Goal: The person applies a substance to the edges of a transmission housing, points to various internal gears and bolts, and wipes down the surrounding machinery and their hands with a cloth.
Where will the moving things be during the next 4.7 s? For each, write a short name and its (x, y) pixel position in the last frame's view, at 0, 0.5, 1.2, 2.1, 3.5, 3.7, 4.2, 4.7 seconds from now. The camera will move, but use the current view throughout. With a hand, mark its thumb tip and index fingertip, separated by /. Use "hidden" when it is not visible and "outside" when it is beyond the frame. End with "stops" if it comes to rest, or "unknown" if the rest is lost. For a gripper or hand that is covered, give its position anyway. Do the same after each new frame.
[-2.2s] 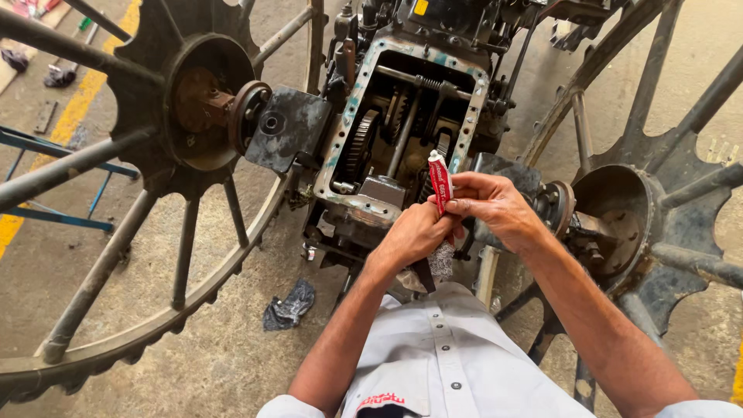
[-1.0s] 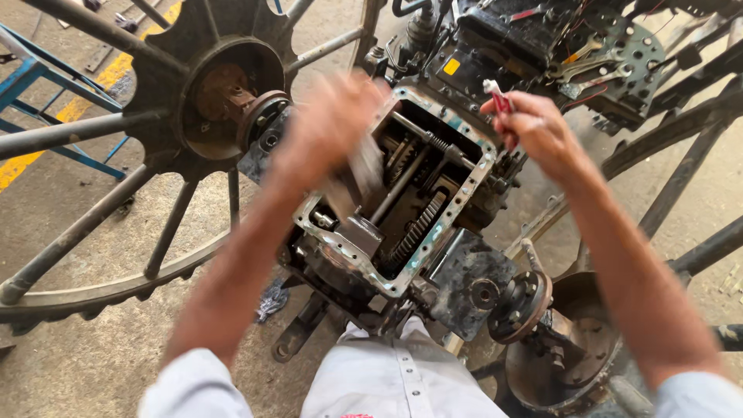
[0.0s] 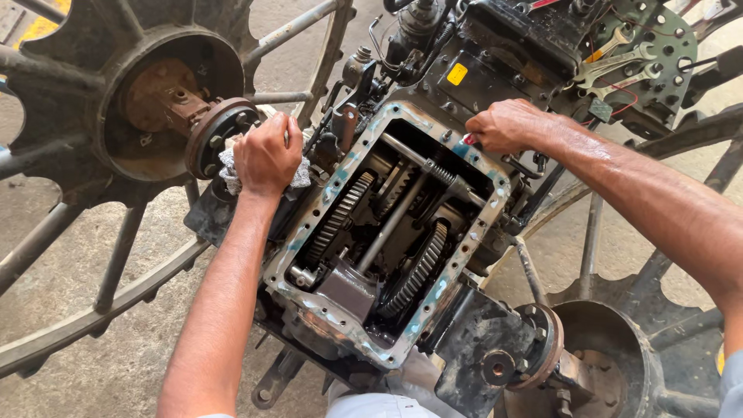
red sealant tube: (471, 139) (478, 140) (499, 159) (463, 117) (464, 108) (483, 149) (522, 201) (501, 185)
right hand: (482, 133)/(483, 138) (481, 138)/(482, 138) (495, 162)/(503, 160) (461, 116)/(469, 121) (465, 110)/(466, 111) (481, 150)/(481, 153) (521, 198)/(528, 207) (499, 184)/(501, 186)

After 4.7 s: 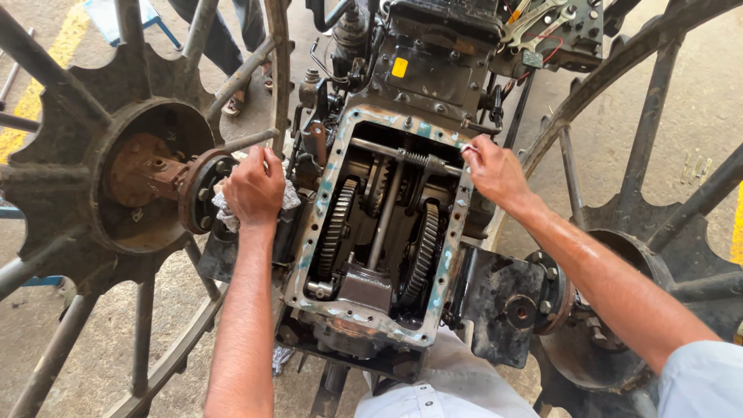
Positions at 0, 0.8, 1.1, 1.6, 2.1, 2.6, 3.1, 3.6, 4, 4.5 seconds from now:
red sealant tube: (469, 150) hidden hidden hidden hidden hidden (340, 189) (328, 192) (330, 190) (329, 213)
right hand: (467, 149)/(469, 151) (420, 134)/(432, 136) (436, 138)/(436, 144) (441, 131)/(441, 137) (425, 137)/(431, 134) (436, 129)/(442, 121) (341, 184)/(347, 188) (323, 193)/(341, 191) (329, 191)/(342, 193) (326, 217)/(332, 215)

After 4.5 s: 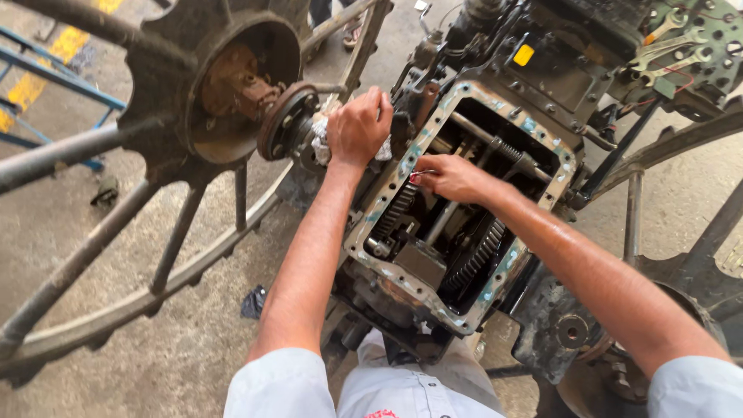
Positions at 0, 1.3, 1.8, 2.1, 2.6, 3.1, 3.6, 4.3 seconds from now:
red sealant tube: (417, 176) hidden (416, 233) (455, 278) (498, 343) (467, 401) outside (475, 405)
grey-white patterned rag: (346, 142) (344, 141) (346, 141) (341, 140) (263, 255) outside outside outside
beige cloth: hidden hidden hidden hidden (287, 248) (351, 408) outside outside
left hand: (384, 94)/(378, 106) (384, 95)/(378, 106) (384, 95)/(376, 106) (376, 98)/(365, 109) (237, 200)/(258, 208) outside outside outside
right hand: (414, 179)/(417, 180) (412, 189)/(417, 197) (417, 229)/(420, 241) (457, 277)/(452, 281) (499, 348)/(491, 344) (470, 395)/(467, 375) outside (481, 409)/(478, 409)

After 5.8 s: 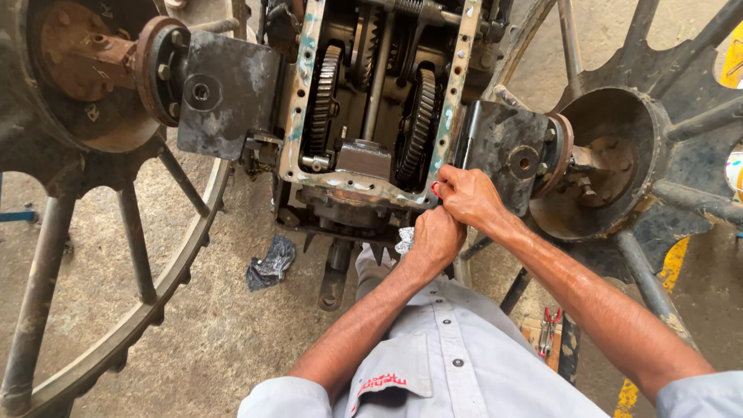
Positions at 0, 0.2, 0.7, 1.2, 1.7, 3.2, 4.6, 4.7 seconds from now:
red sealant tube: (438, 189) (435, 192) (448, 201) (444, 191) (445, 253) outside hidden hidden
grey-white patterned rag: (406, 240) (406, 241) (413, 246) (436, 304) (445, 382) outside (340, 415) outside
beige cloth: hidden hidden hidden hidden hidden outside (312, 376) (271, 392)
left hand: (460, 219)/(453, 227) (459, 220)/(452, 225) (478, 217)/(463, 228) (471, 247)/(454, 252) (443, 346)/(430, 331) outside outside/(228, 404) outside/(236, 384)
right hand: (436, 184)/(443, 185) (433, 189)/(441, 187) (444, 196)/(444, 193) (445, 190)/(441, 187) (441, 251)/(441, 252) outside (312, 374)/(288, 363) (280, 379)/(262, 365)

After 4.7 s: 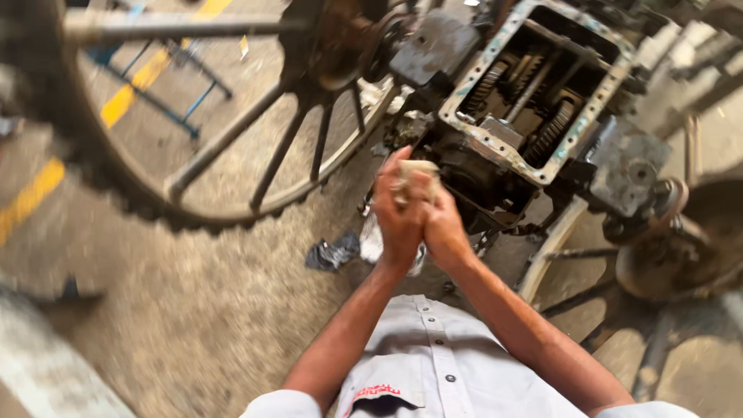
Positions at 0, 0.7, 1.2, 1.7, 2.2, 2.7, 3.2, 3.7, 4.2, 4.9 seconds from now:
grey-white patterned rag: (377, 242) (377, 249) (377, 249) (376, 255) (325, 311) (354, 214) (448, 57) (456, 45) (455, 54) (456, 54)
beige cloth: (416, 183) (356, 166) (342, 280) (324, 306) (325, 307) (335, 197) (402, 37) (411, 27) stops
left hand: (419, 178)/(407, 153) (348, 157)/(355, 147) (322, 263)/(316, 254) (310, 294)/(317, 295) (314, 301)/(320, 295) (327, 172)/(329, 177) (472, 8)/(463, 10) stops
right hand: (414, 193)/(403, 183) (347, 246)/(342, 227) (331, 293)/(335, 293) (366, 281)/(367, 272) (337, 312)/(333, 318) (342, 237)/(332, 223) (519, 65)/(508, 41) (515, 56)/(506, 27) (519, 61)/(503, 41) (515, 75)/(504, 47)

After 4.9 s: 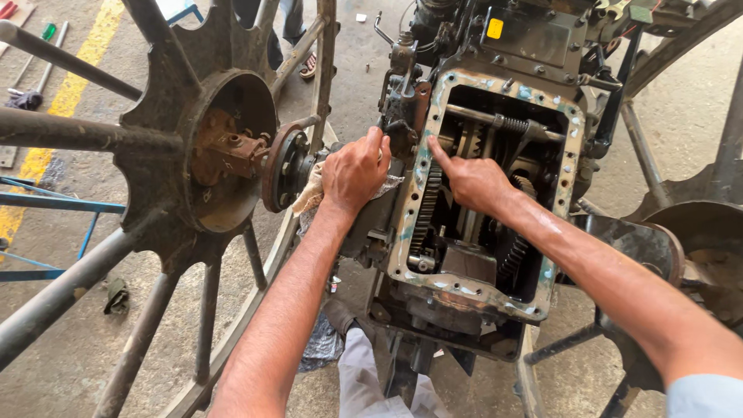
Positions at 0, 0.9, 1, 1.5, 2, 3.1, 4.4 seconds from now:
left hand: (386, 139)/(374, 145) (385, 137)/(374, 144) (385, 137)/(374, 144) (383, 139)/(372, 144) (384, 140)/(373, 146) (384, 140)/(376, 141) (382, 138)/(374, 129)
right hand: (460, 176)/(435, 143) (448, 206)/(412, 181) (448, 201)/(414, 179) (446, 195)/(423, 166) (447, 225)/(411, 200) (450, 240)/(405, 226) (450, 271)/(395, 249)

